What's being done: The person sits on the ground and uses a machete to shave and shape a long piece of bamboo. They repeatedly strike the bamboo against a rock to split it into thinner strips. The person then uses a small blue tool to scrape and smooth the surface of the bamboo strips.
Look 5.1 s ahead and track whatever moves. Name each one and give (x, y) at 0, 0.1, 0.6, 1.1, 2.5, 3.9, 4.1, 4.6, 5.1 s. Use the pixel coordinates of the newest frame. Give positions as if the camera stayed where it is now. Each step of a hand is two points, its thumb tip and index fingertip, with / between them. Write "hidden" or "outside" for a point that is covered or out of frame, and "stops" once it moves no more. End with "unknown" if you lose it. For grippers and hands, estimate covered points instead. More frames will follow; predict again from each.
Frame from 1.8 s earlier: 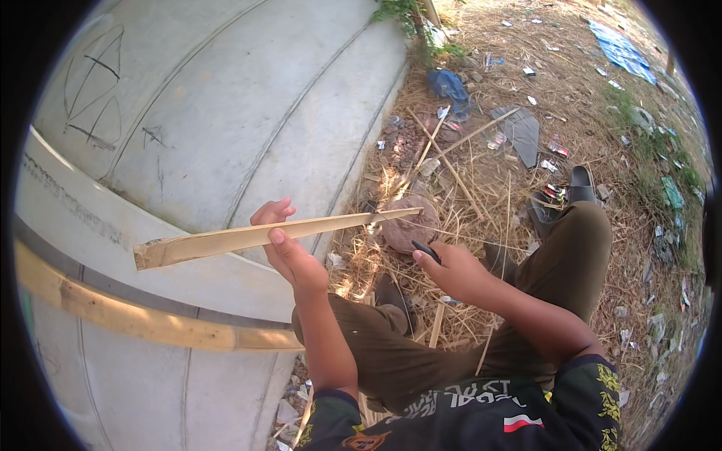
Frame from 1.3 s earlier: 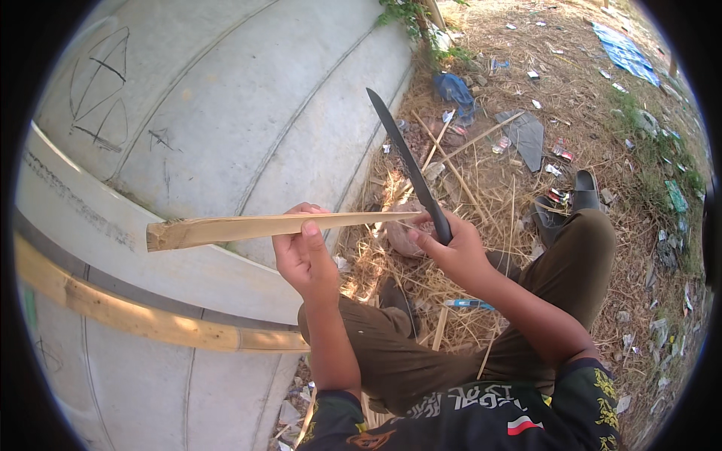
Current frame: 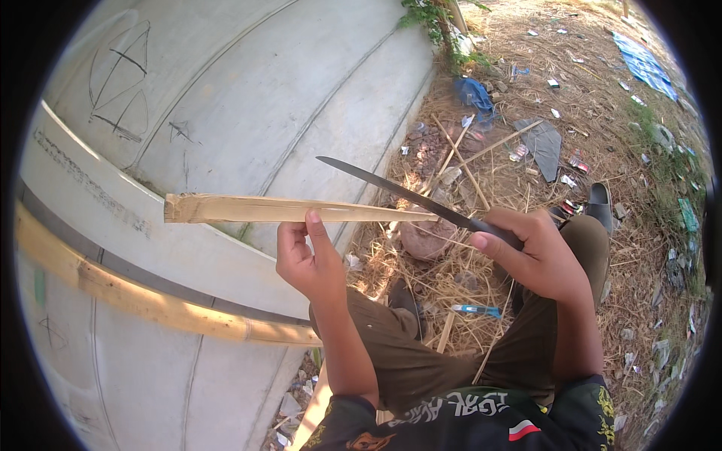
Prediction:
black machete: (420, 201) (429, 207) (427, 236) (407, 217) (393, 209) (400, 213) (402, 201) (417, 217) (387, 176)
wide bamboo slat: (299, 211) (298, 207) (302, 205) (316, 198) (301, 187) (293, 193) (299, 149) (487, 228) (482, 165)
left hand: (312, 212)/(314, 217) (311, 209)/(314, 215) (319, 207)/(319, 214) (337, 185)/(319, 185) (275, 187)/(306, 172) (369, 183)/(359, 198) (372, 156)/(368, 165) (278, 176)/(278, 168) (453, 169)/(442, 137)
right hand: (475, 237)/(493, 246) (489, 254)/(504, 257) (485, 273)/(504, 270) (433, 243)/(451, 235) (416, 238)/(434, 236) (416, 223)/(434, 228) (416, 214)/(433, 223) (426, 216)/(429, 216) (426, 204)/(431, 200)

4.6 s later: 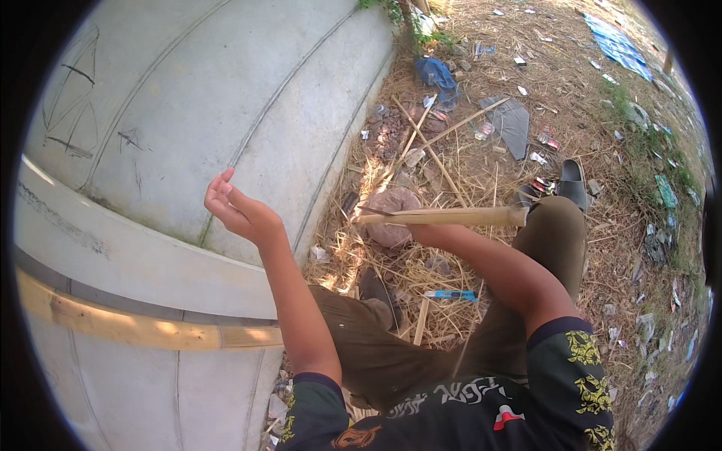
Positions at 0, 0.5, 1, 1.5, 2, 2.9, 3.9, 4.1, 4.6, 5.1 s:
black machete: (377, 211) (340, 172) (354, 198) (356, 200) (347, 204) (357, 206) (353, 206) (357, 206) (372, 204) (373, 205)
wide bamboo slat: (451, 216) (441, 153) (252, 138) (241, 153) (230, 172) (244, 178) (252, 180) (256, 168) (305, 157) (275, 153)
left hand: (224, 186)/(224, 178) (408, 162)/(394, 128) (273, 121)/(298, 126) (289, 111)/(294, 106) (324, 139)/(319, 125) (335, 163)/(333, 147) (329, 163)/(329, 153) (334, 162)/(333, 152) (351, 156)/(350, 147) (331, 140)/(330, 132)
right hand: (385, 209)/(389, 208) (383, 198)/(389, 193) (369, 209)/(391, 214) (367, 213)/(387, 221) (364, 215)/(380, 220) (368, 216)/(383, 219) (367, 215)/(382, 217) (369, 216)/(385, 219) (384, 214)/(397, 220) (382, 216)/(397, 222)

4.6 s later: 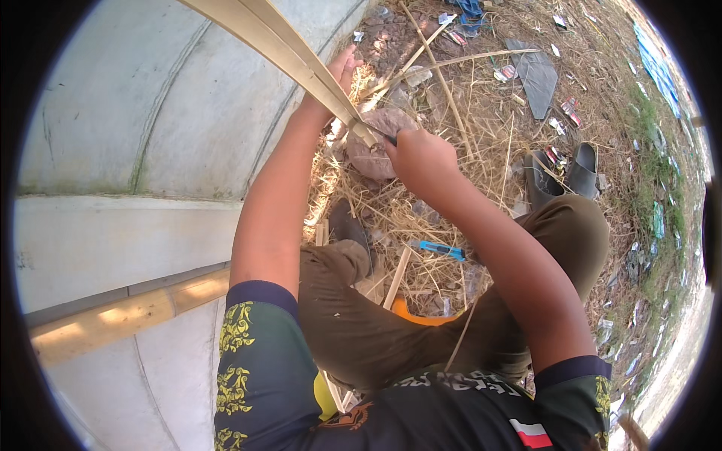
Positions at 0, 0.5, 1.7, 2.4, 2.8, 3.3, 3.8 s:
black machete: (376, 130) (376, 132) (357, 141) (364, 134) (358, 136) (355, 44) outside
wide bamboo slat: (288, 51) (242, 43) (211, 125) (245, 76) (230, 85) (320, 34) outside
left hand: (355, 58)/(353, 45) (333, 32)/(332, 21) (333, 70)/(326, 54) (313, 41)/(312, 28) (321, 67)/(319, 55) (114, 177)/(129, 147) (196, 96)/(212, 88)
right hand: (391, 148)/(405, 159) (388, 150)/(404, 160) (386, 161)/(388, 162) (375, 148)/(388, 156) (370, 150)/(384, 158) (365, 80)/(377, 99) (382, 14)/(395, 41)

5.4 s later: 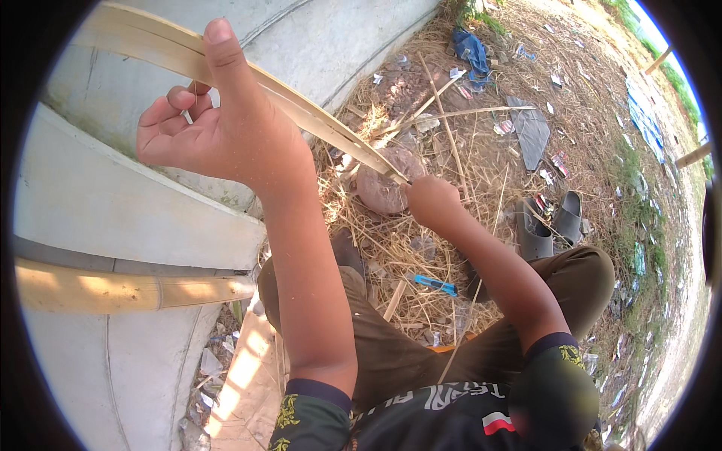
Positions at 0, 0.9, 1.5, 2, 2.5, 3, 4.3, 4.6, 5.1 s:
black machete: (399, 177) (465, 223) (465, 223) (465, 223) (465, 223) (465, 223) (404, 202) (412, 214) (412, 208)
wide bamboo slat: (262, 88) outside outside outside (363, 4) (448, 52) (243, 48) (278, 53) (279, 53)
thin bamboo strip: hidden hidden hidden hidden outside (448, 23) (295, 6) (344, 28) (332, 14)
left hand: (227, 30)/(176, 88) (432, 21)/(409, 42) (460, 60)/(439, 64) (430, 37)/(418, 53) (381, 28)/(386, 56) (468, 108)/(451, 120) (256, 46)/(311, 72) (275, 47)/(330, 85) (296, 22)/(321, 89)

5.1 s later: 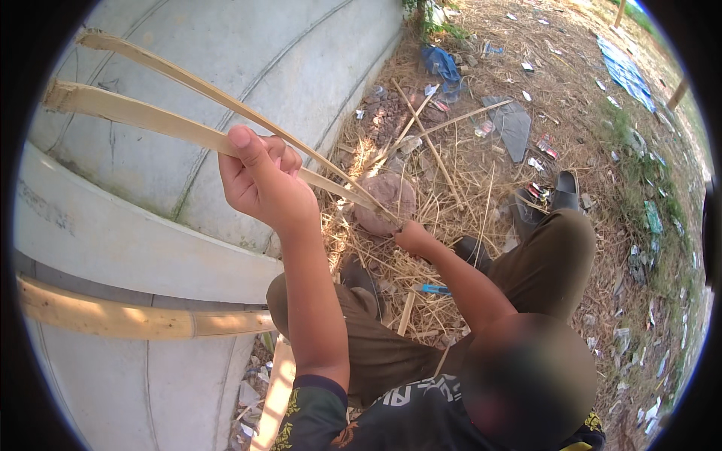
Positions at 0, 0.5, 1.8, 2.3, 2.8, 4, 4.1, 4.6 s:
black machete: (398, 223) (397, 260) (397, 260) (397, 260) (401, 228) (370, 172) (345, 103) (332, 95)
wide bamboo slat: (228, 144) (219, 143) (254, 188) (215, 210) (216, 170) (221, 141) (213, 168) (214, 163)
thin bamboo strip: (248, 113) (268, 116) (279, 164) (227, 179) (231, 150) (243, 113) (224, 149) (229, 143)
left hand: (228, 129)/(260, 155) (209, 141)/(257, 157) (185, 190)/(231, 181) (147, 219)/(189, 213) (157, 159)/(200, 171) (172, 119)/(212, 147) (157, 154)/(196, 175) (162, 149)/(202, 170)
right hand: (391, 233)/(405, 244) (326, 174)/(334, 189) (324, 145)/(329, 153) (428, 269)/(412, 262) (451, 225)/(449, 212) (381, 218)/(385, 220) (398, 157)/(402, 166) (401, 130)/(406, 144)

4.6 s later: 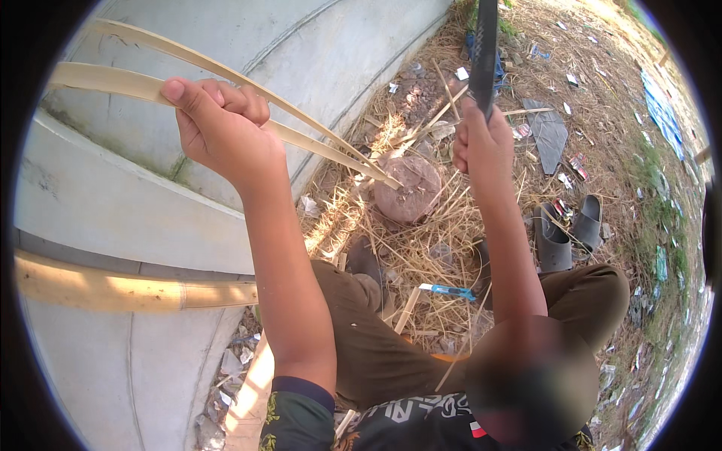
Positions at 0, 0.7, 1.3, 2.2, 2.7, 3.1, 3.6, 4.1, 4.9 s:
black machete: (485, 54) (397, 188) (447, 138) (414, 181) (448, 235) stops
wide bamboo slat: (231, 113) (245, 89) (250, 100) (272, 83) (263, 77) (251, 106) (219, 157) (271, 131) (181, 162)
thin bamboo strip: (257, 88) (180, 27) (264, 69) (289, 51) (315, 65) (403, 73) (476, 158) (509, 47) (560, 126)
left hand: (159, 86)/(213, 120) (168, 74)/(228, 103) (181, 75)/(243, 111) (201, 53)/(262, 96) (200, 60)/(274, 101) (185, 100)/(266, 130) (133, 165)/(198, 171) (160, 132)/(219, 138) (83, 181)/(140, 160)
right hand: (463, 117)/(465, 135) (437, 196)/(437, 201) (440, 179)/(444, 190) (416, 216)/(419, 221) (426, 205)/(431, 195) (403, 81)/(394, 102) (483, 151)/(476, 149) (514, 31)/(501, 42) (557, 117)/(553, 117)

